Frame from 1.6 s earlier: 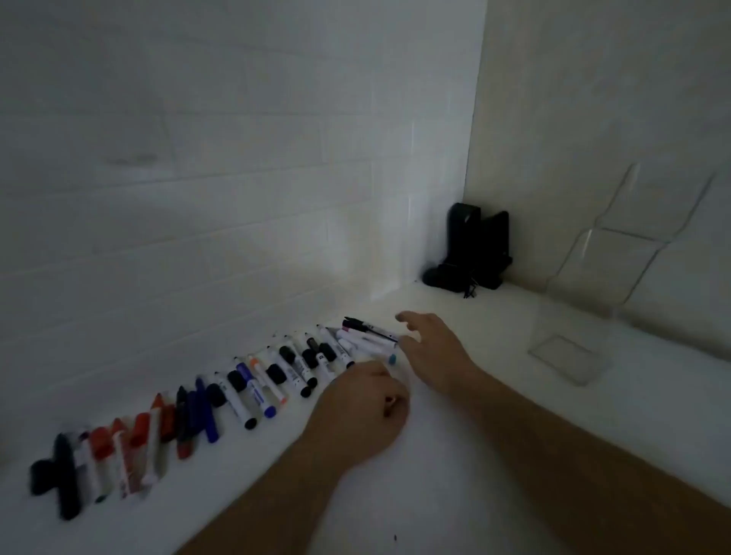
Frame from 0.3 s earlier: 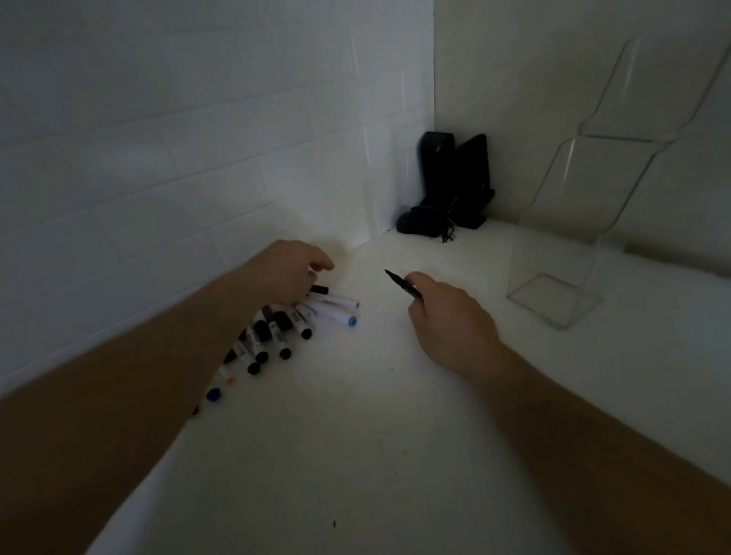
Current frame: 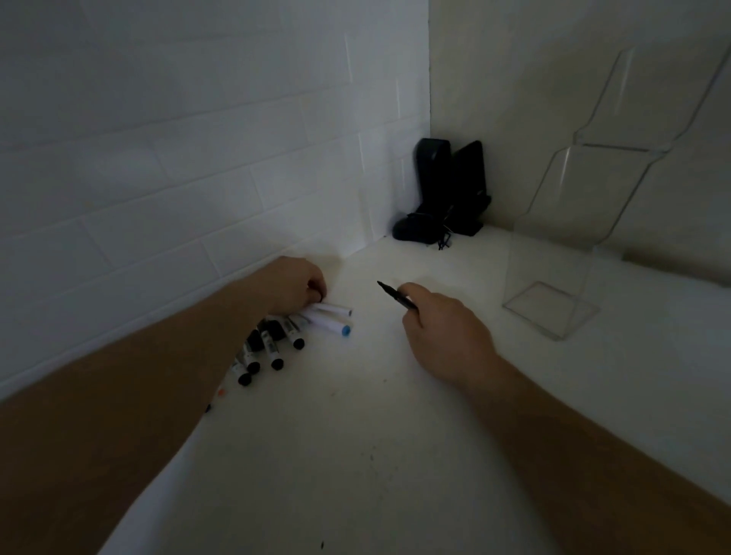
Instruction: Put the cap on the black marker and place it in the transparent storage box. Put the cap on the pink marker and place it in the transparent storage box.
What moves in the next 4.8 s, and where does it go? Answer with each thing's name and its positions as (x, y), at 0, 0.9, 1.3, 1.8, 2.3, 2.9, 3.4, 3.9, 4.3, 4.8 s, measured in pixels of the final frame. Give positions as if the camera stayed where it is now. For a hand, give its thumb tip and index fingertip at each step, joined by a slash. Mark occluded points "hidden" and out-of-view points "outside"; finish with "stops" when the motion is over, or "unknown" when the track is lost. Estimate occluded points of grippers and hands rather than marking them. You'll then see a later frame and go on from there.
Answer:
thin black marker: (403, 300) (368, 331) (362, 338) (350, 358) (360, 349) (529, 228) (479, 293) stops
slim black marker cap: (316, 294) (313, 343) (320, 347) (335, 357) (339, 348) (532, 182) (490, 241) (496, 250) stops
white marker with pink band: (332, 309) (332, 309) (332, 309) (332, 309) (332, 309) (332, 309) (332, 309) (332, 309) (332, 309) (320, 301)
left hand: (317, 292)/(320, 294) (313, 350)/(318, 340) (322, 355)/(325, 347) (328, 362)/(327, 371) (331, 355)/(338, 339) (353, 399)/(373, 389) (354, 396)/(370, 388) (319, 368)/(336, 365) (327, 375)/(343, 373) (328, 369)/(344, 373)
right hand: (411, 306)/(401, 296) (376, 331)/(372, 328) (368, 337)/(366, 333) (350, 358)/(349, 355) (362, 349)/(351, 340) (533, 201)/(547, 196) (483, 243)/(493, 230) (389, 296)/(375, 274) (345, 318)/(317, 302) (316, 315)/(295, 303)

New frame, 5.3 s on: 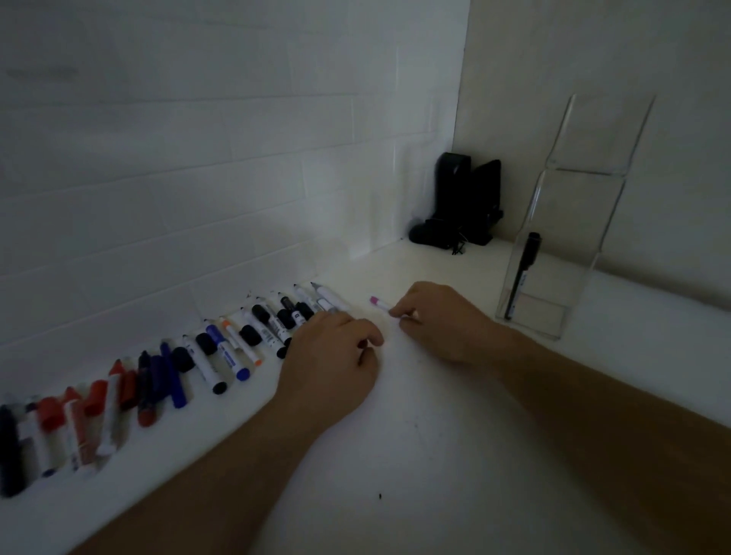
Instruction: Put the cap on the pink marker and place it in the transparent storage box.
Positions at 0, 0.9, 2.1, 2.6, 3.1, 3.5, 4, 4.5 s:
white marker with pink band: (387, 307) (424, 342) (412, 325) (397, 338) (414, 286) (568, 225) (529, 277) (522, 288)
slim white marker cap: hidden (405, 358) (373, 328) (373, 337) (409, 281) (579, 179) (534, 244) (524, 247)
left hand: (366, 346)/(380, 338) (406, 360)/(413, 345) (369, 328)/(380, 324) (344, 347)/(365, 348) (381, 330)/(386, 306) (400, 359)/(411, 343) (394, 362)/(409, 346) (381, 375)/(375, 384)
right hand: (401, 316)/(390, 307) (426, 359)/(424, 330) (408, 323)/(406, 318) (400, 334)/(392, 334) (416, 285)/(411, 281) (568, 196)/(570, 175) (550, 242)/(534, 219) (376, 317)/(359, 290)

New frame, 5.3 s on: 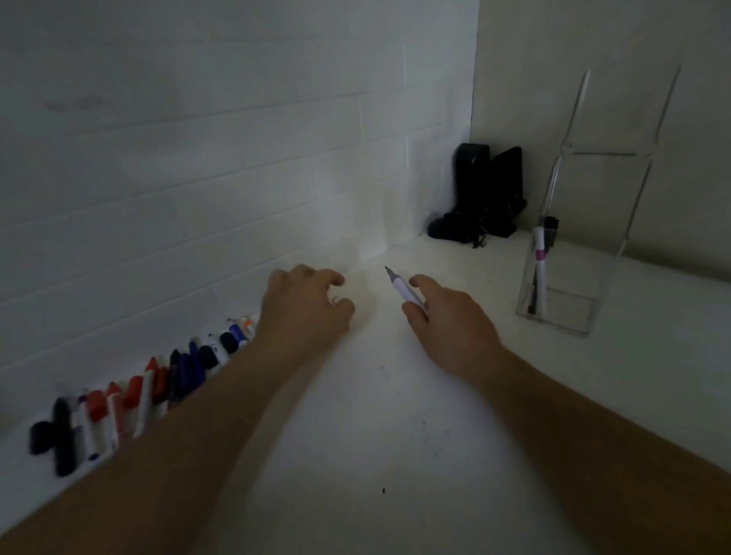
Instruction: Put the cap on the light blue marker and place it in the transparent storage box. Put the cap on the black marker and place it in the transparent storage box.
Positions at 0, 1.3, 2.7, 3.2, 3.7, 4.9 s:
white marker with light blue end: (408, 292) (394, 307) (386, 323) (563, 124) (553, 240) (552, 257)
wide white marker cap: hidden (336, 309) (366, 323) (552, 180) (550, 285) (560, 306)
left hand: (347, 299)/(342, 280) (344, 315)/(348, 320) (369, 324)/(377, 324) (418, 372)/(426, 357) (408, 375)/(418, 365) (367, 348)/(366, 362)
right hand: (405, 296)/(411, 275) (388, 301)/(395, 301) (378, 325)/(378, 310) (550, 143)/(560, 131) (554, 214)/(552, 192) (341, 309)/(345, 302)

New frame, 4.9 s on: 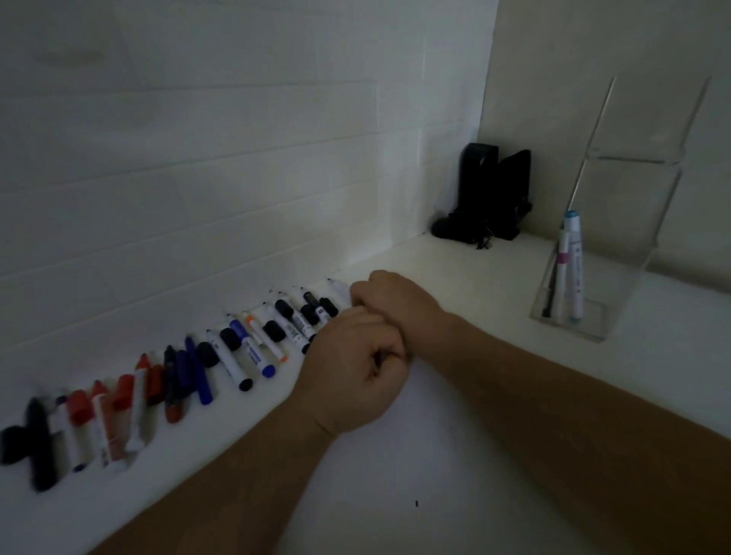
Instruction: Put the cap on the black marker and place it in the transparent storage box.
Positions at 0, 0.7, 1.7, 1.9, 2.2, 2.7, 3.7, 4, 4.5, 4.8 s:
white marker with black tip: (342, 291) (420, 290) (422, 281) (411, 302) (421, 296) (419, 298) (405, 318) (387, 319) (405, 315) (553, 193)
black marker cap: (328, 307) hidden (350, 298) (349, 302) (347, 299) (344, 301) (374, 316) (369, 319) (386, 303) (590, 115)
left hand: (393, 349)/(391, 364) (349, 309)/(345, 275) (356, 308)/(368, 283) (354, 312)/(366, 287) (356, 304)/(355, 283) (345, 302)/(331, 290) (362, 301)/(374, 310) (360, 299)/(357, 317) (377, 306)/(369, 285) (444, 381)/(458, 347)
right hand: (353, 307)/(355, 299) (416, 302)/(416, 275) (426, 288)/(418, 284) (406, 301)/(402, 297) (414, 294)/(415, 294) (412, 297)/(413, 297) (396, 313)/(395, 317) (388, 314)/(395, 325) (396, 315)/(382, 295) (568, 142)/(569, 110)

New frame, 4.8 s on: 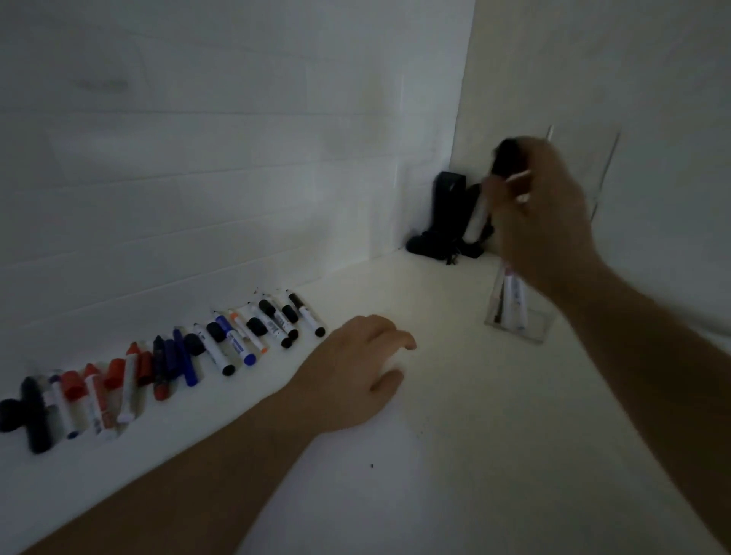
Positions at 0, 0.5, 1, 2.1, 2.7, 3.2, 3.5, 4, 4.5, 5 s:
white marker with black tip: (481, 214) (531, 279) hidden (527, 302) stops
black marker cap: (506, 159) (528, 237) hidden (519, 261) stops
white marker with black label: (306, 314) (306, 314) (306, 314) (387, 293) (388, 284) (376, 304) (373, 308) (369, 317) (355, 320) (372, 327)
black marker cap: (290, 314) (290, 314) hidden hidden (325, 284) (315, 296) (320, 300) (337, 313) (336, 317) (345, 318)
left hand: (400, 367)/(413, 339) (392, 370)/(408, 325) (357, 348)/(375, 330) (294, 314)/(300, 293) (332, 298)/(331, 273) (323, 304)/(322, 286) (327, 308)/(327, 290) (330, 299)/(343, 312) (329, 299)/(339, 321) (354, 314)/(352, 323)
right hand: (494, 178)/(496, 154) (537, 241)/(531, 221) (454, 282)/(439, 260) (381, 305)/(383, 282) (388, 296)/(379, 292) (368, 307)/(368, 297) (366, 311)/(365, 303) (361, 313)/(365, 326) (359, 317)/(373, 332) (358, 324)/(366, 329)

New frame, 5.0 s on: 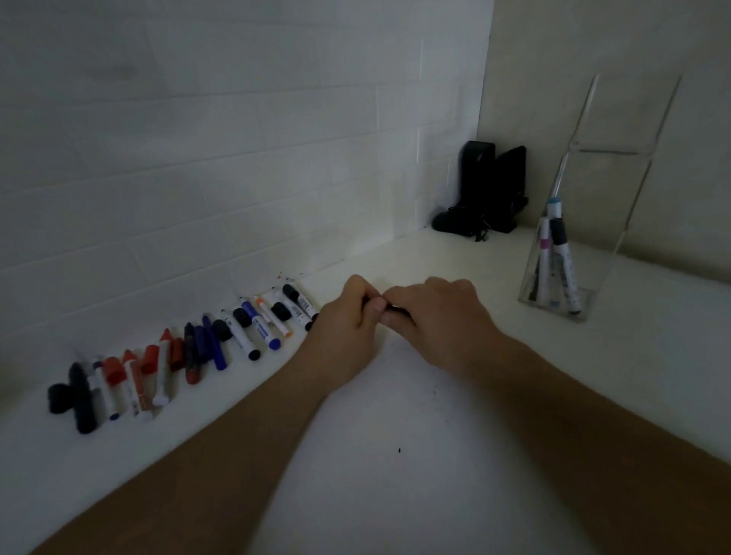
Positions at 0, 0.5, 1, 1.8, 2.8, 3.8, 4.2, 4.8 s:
white marker with black label: (396, 309) (565, 162) (573, 269) (564, 274) stops
black marker cap: (369, 300) (544, 133) (566, 220) (551, 225) stops
white marker with black tip: (304, 302) (304, 302) (304, 302) (304, 302) (397, 282) (391, 288) (389, 299) (385, 306)
black marker cap: (290, 293) (290, 293) (290, 293) (290, 293) hidden (321, 293) (331, 299) (347, 303)
left hand: (377, 296)/(376, 305) (411, 347)/(439, 316) (410, 351)/(429, 340) (249, 313)/(273, 282) (296, 301)/(308, 291) (337, 298)/(337, 283) (339, 309)/(344, 286) (346, 304)/(351, 290)
right hand: (381, 306)/(391, 311) (543, 153)/(544, 136) (585, 216)/(584, 205) (324, 322)/(310, 305) (396, 291)/(412, 291) (390, 288)/(388, 290) (381, 299)/(383, 300) (378, 303)/(373, 304)

